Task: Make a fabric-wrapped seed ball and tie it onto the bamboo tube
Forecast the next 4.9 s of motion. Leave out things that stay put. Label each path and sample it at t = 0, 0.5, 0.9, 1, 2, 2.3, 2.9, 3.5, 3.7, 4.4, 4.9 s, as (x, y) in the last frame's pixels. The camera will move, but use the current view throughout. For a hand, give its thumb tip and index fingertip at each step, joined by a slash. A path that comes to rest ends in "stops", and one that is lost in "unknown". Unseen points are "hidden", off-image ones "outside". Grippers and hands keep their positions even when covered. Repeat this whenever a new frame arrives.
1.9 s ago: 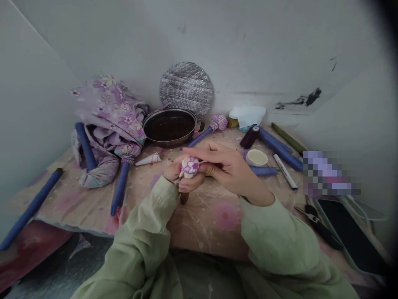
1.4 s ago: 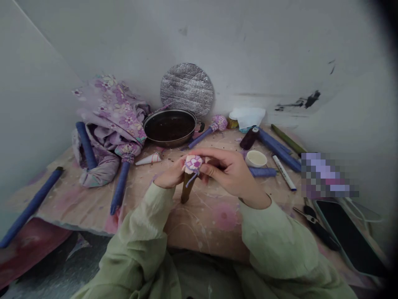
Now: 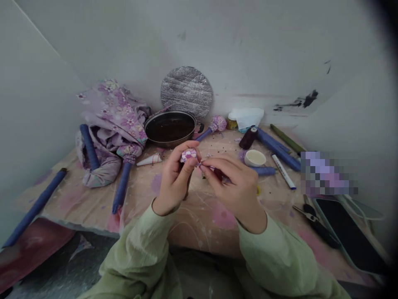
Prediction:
brown bamboo tube topped with floral fabric ball: (188, 163) (193, 167) (192, 171) (192, 171) (186, 171) (187, 170) (188, 168) (189, 159) (189, 159) (187, 165) (187, 165)
left hand: (195, 158)/(198, 145) (202, 171)/(205, 149) (200, 171)/(206, 146) (199, 171)/(205, 144) (187, 166)/(197, 141) (189, 165)/(199, 139) (192, 162)/(204, 136) (198, 159)/(201, 139) (197, 157)/(203, 150) (192, 160)/(194, 149) (193, 158)/(195, 142)
right hand: (206, 167)/(200, 167) (213, 166)/(210, 168) (214, 163)/(212, 167) (213, 161)/(212, 168) (200, 157)/(199, 162) (199, 154)/(200, 159) (201, 153)/(187, 154) (200, 154)/(195, 151) (202, 153)/(197, 149) (199, 153)/(195, 146) (203, 153)/(195, 155)

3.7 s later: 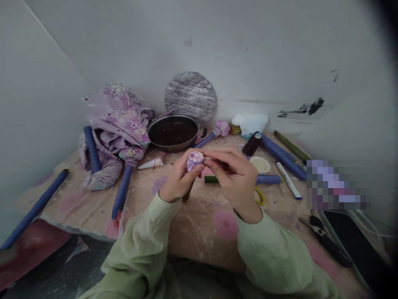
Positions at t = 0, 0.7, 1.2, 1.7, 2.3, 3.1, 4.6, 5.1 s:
brown bamboo tube topped with floral fabric ball: (193, 168) (191, 174) (191, 174) (190, 173) (186, 175) (188, 176) (185, 173) (193, 160)
left hand: (201, 166)/(207, 158) (197, 169)/(199, 157) (198, 167)/(200, 150) (193, 167)/(202, 157) (188, 168)/(194, 166) (190, 175)/(198, 170) (178, 166)/(200, 179) (190, 160)/(197, 142)
right hand: (206, 162)/(202, 158) (204, 162)/(199, 155) (208, 162)/(199, 164) (201, 171)/(194, 171) (200, 170)/(197, 171) (208, 165)/(205, 168) (196, 163)/(181, 160) (199, 156)/(191, 149)

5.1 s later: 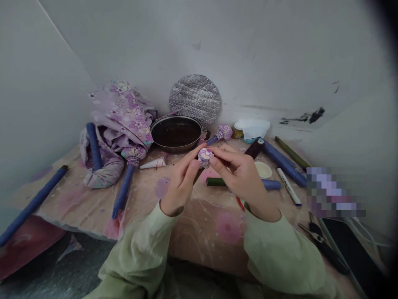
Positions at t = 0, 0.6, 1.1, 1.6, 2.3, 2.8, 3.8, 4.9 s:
brown bamboo tube topped with floral fabric ball: (203, 163) (201, 158) (188, 167) (215, 164) (214, 168) (217, 161) (195, 184) (233, 180)
left hand: (200, 163)/(208, 145) (205, 159)/(207, 150) (188, 150)/(198, 147) (219, 168)/(222, 157) (229, 169)/(232, 160) (225, 165)/(225, 153) (196, 151)/(209, 152) (250, 187)/(248, 191)
right hand: (210, 159)/(201, 152) (223, 163)/(216, 164) (232, 157)/(229, 162) (223, 126)/(224, 135) (225, 166)/(220, 172) (254, 156)/(251, 162) (245, 170)/(248, 176) (239, 165)/(246, 184)

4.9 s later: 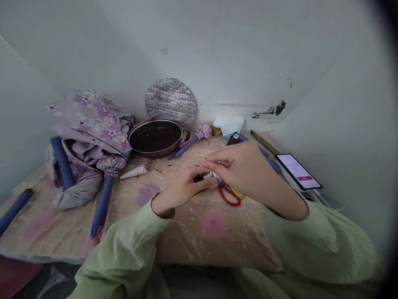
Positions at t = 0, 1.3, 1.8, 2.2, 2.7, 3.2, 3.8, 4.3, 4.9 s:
brown bamboo tube topped with floral fabric ball: (205, 177) (187, 206) (186, 214) (186, 216) (186, 218) (193, 213) (206, 182) (200, 194) (195, 189)
left hand: (219, 181)/(220, 185) (204, 177)/(211, 183) (196, 175)/(216, 177) (199, 178)/(217, 175) (201, 181)/(222, 167) (202, 174)/(218, 161) (208, 183)/(212, 190) (208, 160)/(215, 178) (205, 157)/(215, 175)
right hand: (205, 162)/(213, 180) (217, 187)/(211, 195) (217, 186)/(216, 194) (215, 182)/(211, 189) (211, 184)/(209, 187) (215, 189)/(198, 179) (214, 177)/(210, 172) (223, 161)/(225, 168) (221, 155)/(220, 165)

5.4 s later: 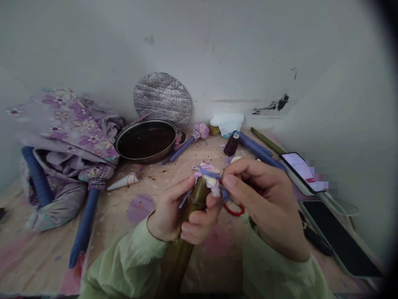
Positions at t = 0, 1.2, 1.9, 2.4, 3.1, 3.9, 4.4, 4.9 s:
brown bamboo tube topped with floral fabric ball: (191, 224) (198, 215) (202, 170) (189, 193) (187, 211) (204, 185) (181, 201) (174, 203)
dark purple thread spool: (232, 144) (232, 144) (232, 144) (232, 144) (232, 144) (232, 144) (250, 158) (245, 151)
left hand: (199, 178)/(207, 207) (193, 170)/(231, 187) (203, 173)/(205, 184) (196, 168)/(204, 188) (199, 171)/(206, 209) (207, 172)/(208, 190) (192, 175)/(192, 195) (183, 180)/(183, 199)
right hand: (223, 177)/(224, 188) (223, 183)/(209, 167) (221, 174)/(215, 162) (226, 174)/(227, 181) (220, 177)/(216, 175) (213, 183)/(202, 168) (255, 161)/(256, 159) (253, 151)/(257, 155)

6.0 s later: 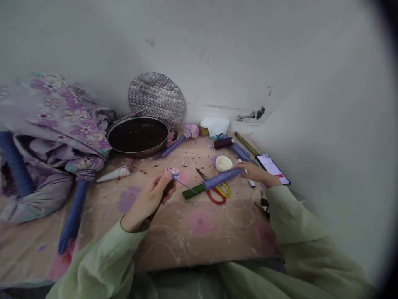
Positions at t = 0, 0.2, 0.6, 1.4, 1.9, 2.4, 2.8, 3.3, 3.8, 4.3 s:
brown bamboo tube topped with floral fabric ball: (163, 194) (159, 200) (148, 202) (116, 195) (106, 182) (106, 186) (115, 189) (115, 191) (115, 194) (112, 199)
green bamboo tube wound with blue cord: (215, 181) (214, 178) (224, 166) (249, 179) (245, 185) (224, 195) (218, 200) (214, 197) (219, 198) (219, 198)
dark purple thread spool: (223, 144) (223, 144) (223, 144) (223, 144) (223, 144) (223, 144) (223, 144) (223, 144) (223, 144) (230, 157)
left hand: (171, 172)/(173, 187) (170, 173)/(172, 188) (160, 170)/(160, 188) (108, 148)/(120, 160) (76, 134)/(101, 149) (70, 140)/(96, 157) (91, 144)/(107, 157) (91, 148)/(112, 162) (96, 151)/(113, 164) (97, 156)/(115, 169)
right hand: (237, 172)/(234, 168) (240, 178)/(234, 173) (252, 171)/(248, 165) (280, 190)/(270, 175) (278, 192)/(269, 183) (254, 201)/(248, 192) (238, 205)/(238, 197) (236, 197)/(234, 199) (246, 185)/(243, 187) (232, 167)/(234, 164)

